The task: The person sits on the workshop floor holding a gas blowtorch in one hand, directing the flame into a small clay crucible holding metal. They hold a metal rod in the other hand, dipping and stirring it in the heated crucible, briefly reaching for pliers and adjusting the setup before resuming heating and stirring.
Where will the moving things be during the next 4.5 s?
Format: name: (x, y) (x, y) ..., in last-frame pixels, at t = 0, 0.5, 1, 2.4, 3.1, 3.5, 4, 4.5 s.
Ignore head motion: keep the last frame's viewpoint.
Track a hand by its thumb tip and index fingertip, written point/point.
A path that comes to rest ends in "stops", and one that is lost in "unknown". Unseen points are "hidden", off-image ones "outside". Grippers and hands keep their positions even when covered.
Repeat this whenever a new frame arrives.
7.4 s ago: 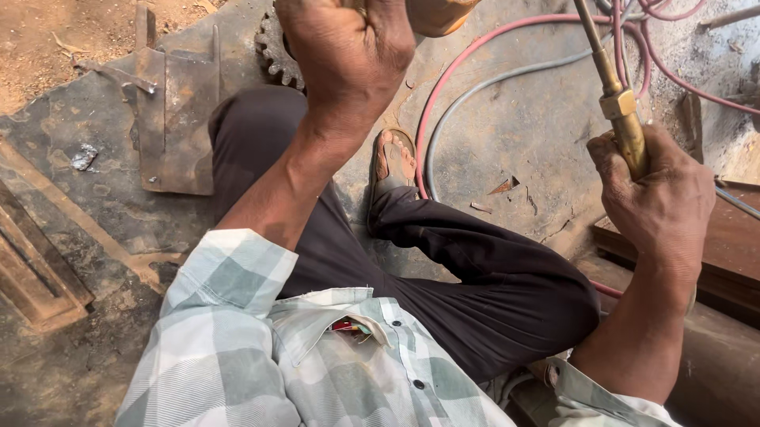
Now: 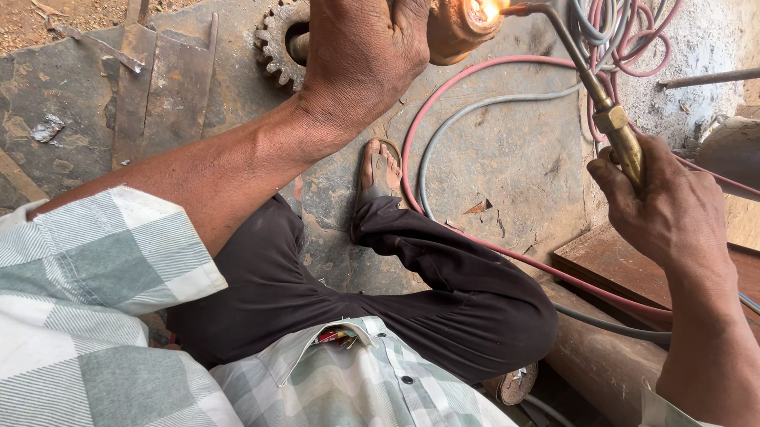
brass gas blowtorch: (608, 114) (603, 113) (605, 114) (607, 107) (597, 113) (595, 116) (586, 116) (589, 118)
right hand: (598, 171)/(627, 166) (591, 162)/(616, 165) (593, 162)/(616, 163) (598, 154)/(620, 161) (589, 161)/(607, 166) (585, 162)/(603, 170) (579, 162)/(596, 165) (578, 163)/(595, 168)

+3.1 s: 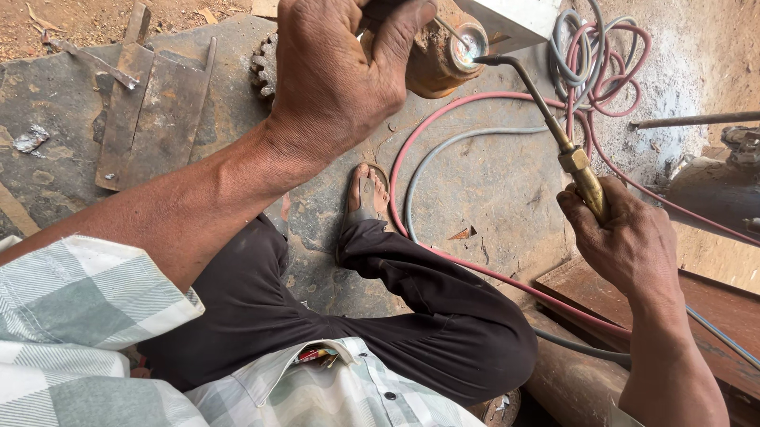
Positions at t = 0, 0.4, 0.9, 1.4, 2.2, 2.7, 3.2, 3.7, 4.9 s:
brass gas blowtorch: (570, 154) (568, 156) (560, 156) (563, 158) (560, 159) (561, 159) (558, 158) stops
thin metal rod: (437, 21) (434, 26) (435, 27) stops
left hand: (423, 13)/(415, 18) (413, 1)/(399, 21) (412, 6)/(403, 23) (415, 17)/(413, 18) (416, 25)/(405, 34) (418, 23)/(403, 31) (417, 26)/(406, 37) (422, 26)/(416, 23) (417, 22)/(405, 39)
right hand: (563, 199)/(580, 203) (559, 199)/(576, 206) (554, 198)/(569, 202) (553, 199)/(569, 204) (550, 201)/(565, 206) (551, 201)/(567, 206) (549, 201)/(564, 205) (551, 201)/(565, 202) (547, 204)/(559, 205)

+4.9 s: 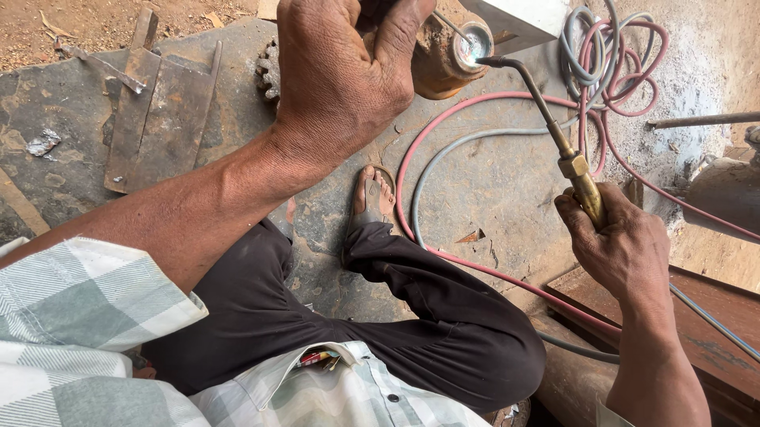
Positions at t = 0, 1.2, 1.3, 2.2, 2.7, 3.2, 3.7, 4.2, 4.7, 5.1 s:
brass gas blowtorch: (570, 160) (565, 162) (564, 161) (567, 164) (563, 163) (560, 163) (561, 167) (567, 206) (544, 179) (545, 172)
thin metal rod: (439, 17) (442, 25) (442, 25) (443, 23) (445, 27) (443, 28) (443, 17) (452, 17) (411, 64) (417, 73)
left hand: (420, 4)/(408, 26) (417, 12)/(411, 25) (419, 14)/(412, 28) (416, 12)/(410, 19) (419, 8)/(410, 30) (421, 10)/(409, 29) (417, 3)/(404, 21) outside/(397, 33) (396, 80)/(379, 92) (403, 89)/(390, 87)
right hand: (561, 203)/(575, 205) (554, 203)/(568, 207) (553, 203)/(567, 208) (555, 204)/(565, 205) (552, 204)/(563, 205) (549, 205)/(558, 204) (555, 210)/(567, 213) (550, 230)/(573, 223) (531, 210)/(549, 203) (532, 204)/(549, 201)

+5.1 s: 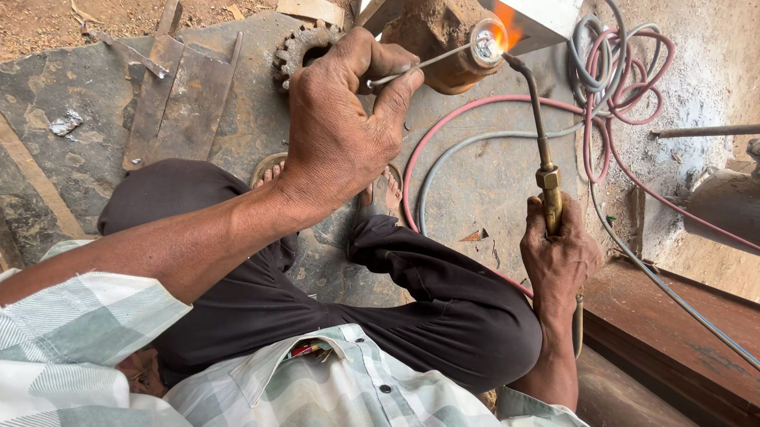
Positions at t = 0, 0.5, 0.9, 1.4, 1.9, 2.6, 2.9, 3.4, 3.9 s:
thin metal rod: (427, 63) (440, 32) (443, 46) (443, 45) (443, 40) (446, 46) stops
left hand: (414, 77)/(402, 75) (435, 47)/(425, 42) (439, 56)/(425, 48) (437, 53)/(428, 44) (438, 49)/(429, 44) (440, 55)/(432, 47) stops

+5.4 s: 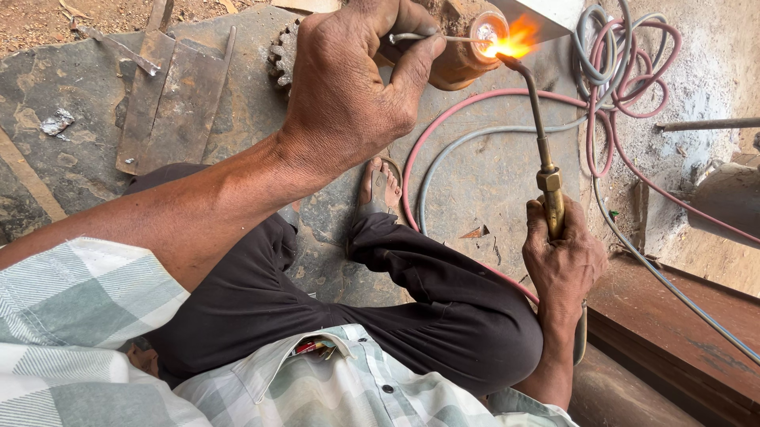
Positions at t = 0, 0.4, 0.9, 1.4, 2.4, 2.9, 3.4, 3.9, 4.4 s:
left hand: (438, 43)/(428, 37) (433, 42)/(430, 36) (437, 41)/(431, 35) (431, 40)/(425, 37) (429, 42)/(429, 34) (426, 35)/(422, 33) (427, 29)/(423, 32) (427, 33)/(426, 34) (421, 32)/(424, 34)

